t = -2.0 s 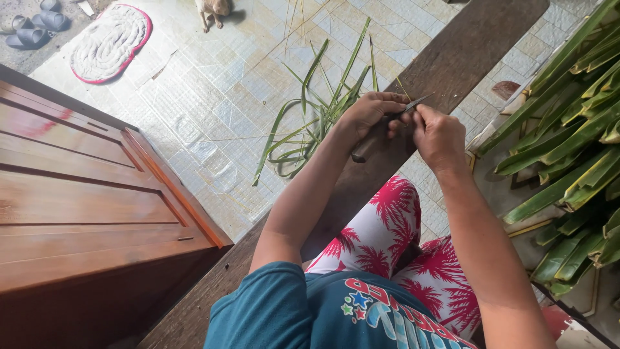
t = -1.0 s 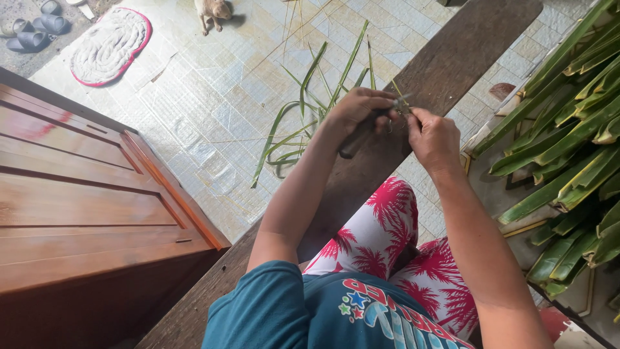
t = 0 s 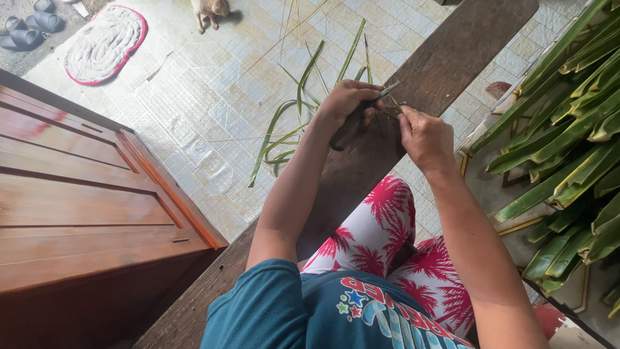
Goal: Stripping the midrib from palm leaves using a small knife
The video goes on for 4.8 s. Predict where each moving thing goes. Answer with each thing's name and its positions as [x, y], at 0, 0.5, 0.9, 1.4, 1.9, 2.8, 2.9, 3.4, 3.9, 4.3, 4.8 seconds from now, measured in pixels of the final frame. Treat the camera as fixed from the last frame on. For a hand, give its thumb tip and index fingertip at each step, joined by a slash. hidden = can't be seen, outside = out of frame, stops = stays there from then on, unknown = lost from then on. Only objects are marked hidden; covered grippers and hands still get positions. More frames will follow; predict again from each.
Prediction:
small wooden-handled knife: [359, 113] [365, 117] [371, 123] [377, 123] [359, 108] [374, 119] [372, 119] [366, 116] [378, 123] [363, 114] [376, 123]
thin palm leaf midrib: [391, 98] [397, 93] [394, 92] [397, 92] [392, 91] [402, 87] stops
left hand: [379, 92]/[382, 90] [387, 96]/[390, 92] [391, 103]/[395, 100] [394, 103]/[400, 98] [369, 78]/[370, 74] [394, 99]/[402, 91] [393, 99]/[401, 91] [387, 92]/[392, 87] [396, 104]/[403, 98] [382, 90]/[387, 83] [396, 103]/[403, 97]
right hand: [400, 115]/[400, 107] [405, 115]/[408, 106] [405, 116]/[408, 106] [407, 115]/[411, 104] [404, 116]/[406, 104] [409, 110]/[405, 104] [408, 110]/[403, 106] [404, 110]/[402, 105] [413, 112]/[413, 103] [406, 113]/[408, 104] [409, 113]/[413, 102]

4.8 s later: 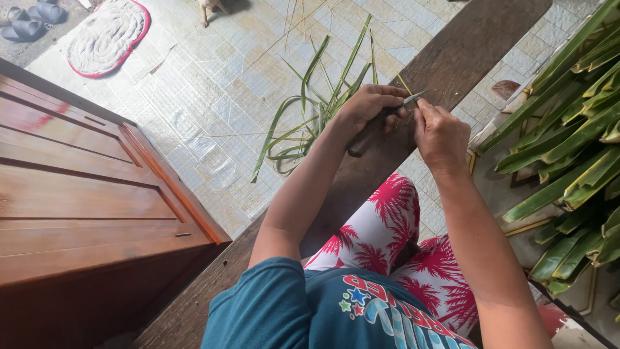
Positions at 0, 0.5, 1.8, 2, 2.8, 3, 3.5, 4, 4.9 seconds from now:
small wooden-handled knife: [381, 120] [350, 100] [365, 107] [365, 107] [360, 97] [382, 119] [367, 110] [383, 118] [375, 114]
left hand: [402, 101]/[408, 95] [363, 74]/[367, 67] [383, 83]/[390, 77] [382, 83]/[389, 76] [372, 72]/[376, 66] [405, 99]/[412, 92] [387, 84]/[393, 79] [403, 98]/[411, 92] [396, 93]/[400, 90]
right hand: [415, 110]/[419, 100] [412, 112]/[414, 101] [409, 113]/[406, 110] [411, 111]/[407, 111] [410, 115]/[407, 113] [420, 106]/[418, 103] [412, 113]/[410, 109] [419, 108]/[423, 99] [412, 112]/[415, 102]

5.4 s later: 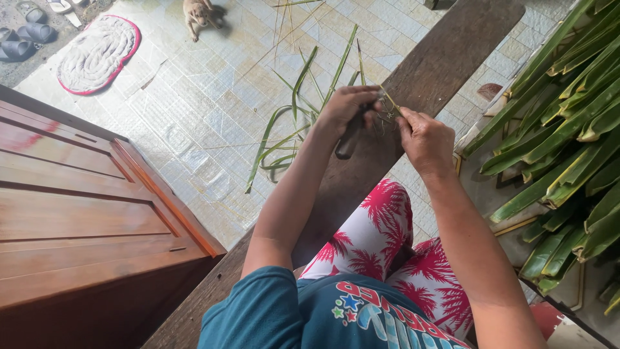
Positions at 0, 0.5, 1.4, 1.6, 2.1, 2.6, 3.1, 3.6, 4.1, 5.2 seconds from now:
small wooden-handled knife: [357, 119] [355, 100] [378, 117] [384, 120] [384, 125] [381, 121] [371, 116] [360, 107] [382, 122] [387, 121]
thin palm leaf midrib: [388, 97] [391, 91] [404, 80] [402, 80] [407, 82] [403, 82] [397, 87] [399, 90] [404, 82] [407, 78]
left hand: [374, 94]/[377, 87] [366, 70]/[368, 67] [399, 94]/[404, 88] [406, 101]/[413, 97] [408, 106]/[412, 102] [404, 103]/[406, 101] [393, 95]/[396, 92] [380, 84]/[384, 79] [405, 105]/[409, 100] [410, 101]/[415, 95]
right hand: [398, 119]/[401, 109] [401, 115]/[403, 106] [409, 107]/[404, 106] [412, 107]/[407, 110] [416, 106]/[410, 113] [412, 108]/[407, 118] [406, 111]/[399, 111] [407, 109]/[400, 111] [415, 109]/[409, 114] [421, 106]/[417, 106]

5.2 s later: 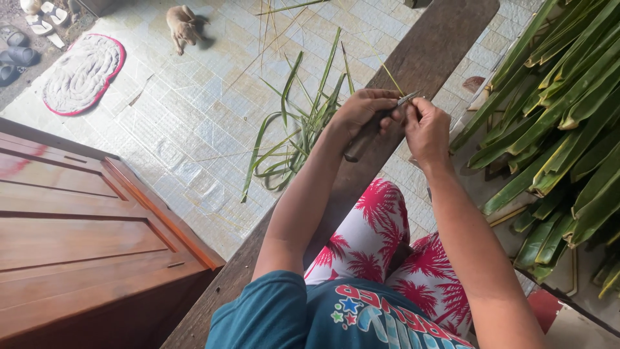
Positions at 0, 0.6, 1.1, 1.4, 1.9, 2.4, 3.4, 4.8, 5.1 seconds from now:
small wooden-handled knife: [377, 122] [367, 118] [362, 114] [355, 111] [371, 122] [363, 115] [353, 112] [359, 115] [359, 113]
thin palm leaf midrib: [392, 79] [383, 87] [383, 92] [392, 91] [390, 84] [388, 90] stops
left hand: [397, 102]/[402, 95] [386, 96]/[387, 93] [380, 92]/[381, 90] [370, 87]/[373, 84] [392, 102]/[396, 98] [380, 93]/[382, 87] [368, 87]/[373, 79] [376, 91]/[381, 86] [377, 87]/[380, 81]
right hand: [409, 105]/[405, 105] [397, 110]/[396, 105] [397, 111]/[396, 106] [399, 109]/[399, 105] [404, 108]/[406, 102] [399, 109]/[399, 104] [401, 108]/[396, 107] stops

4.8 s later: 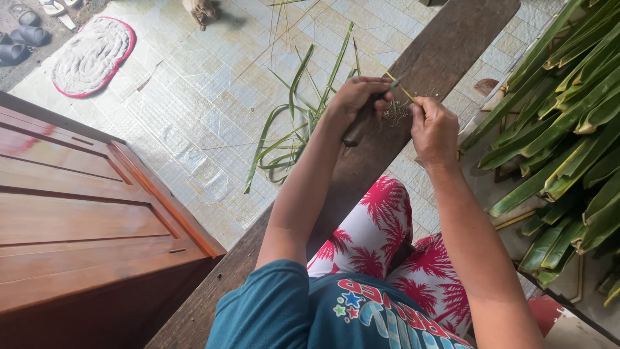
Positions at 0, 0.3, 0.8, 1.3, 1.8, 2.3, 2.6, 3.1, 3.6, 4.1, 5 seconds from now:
small wooden-handled knife: [368, 109] [369, 107] [358, 97] [381, 117] [383, 120] [362, 102] [380, 117] [365, 105] [386, 116] [361, 105] [353, 93]
thin palm leaf midrib: [400, 86] [404, 84] [401, 81] [405, 75] [406, 64] [398, 85] [404, 69] [397, 87] [405, 75] [395, 90] [392, 87]
left hand: [387, 85]/[392, 81] [389, 81]/[392, 75] [370, 74]/[377, 66] [403, 95]/[410, 88] [407, 100]/[416, 91] [379, 78]/[386, 72] [404, 98]/[412, 91] [383, 83]/[389, 80] [406, 97]/[412, 92] [379, 81]/[383, 76] [362, 70]/[364, 67]
right hand: [412, 104]/[412, 102] [415, 103]/[416, 101] [415, 104]/[414, 102] [419, 99]/[414, 103] [421, 98]/[412, 106] [412, 105]/[406, 109] [420, 102]/[412, 107] [410, 107]/[405, 113] [417, 101]/[411, 104] [408, 106]/[401, 110] [410, 105]/[409, 102]

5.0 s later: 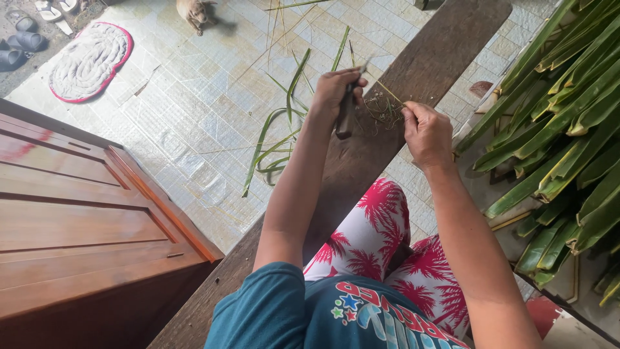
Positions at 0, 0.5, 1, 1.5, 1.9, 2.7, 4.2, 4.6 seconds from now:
small wooden-handled knife: [349, 96] [380, 118] [366, 111] [351, 94] [366, 108] [380, 122] [383, 123] [376, 121]
thin palm leaf midrib: [387, 90] [395, 83] [398, 87] [390, 85] [396, 89] [399, 79] [402, 83] [395, 85]
left hand: [358, 73]/[359, 70] [400, 98]/[404, 95] [385, 87]/[387, 81] [357, 70]/[359, 67] [383, 81]/[384, 78] [402, 105]/[407, 101] [403, 102]/[409, 97] [398, 100]/[401, 95]
right hand: [405, 108]/[404, 104] [413, 105]/[414, 98] [412, 104]/[412, 97] [410, 105]/[408, 100] [407, 104]/[401, 103] [416, 108]/[409, 113] [420, 106]/[417, 107] [412, 109]/[411, 110]

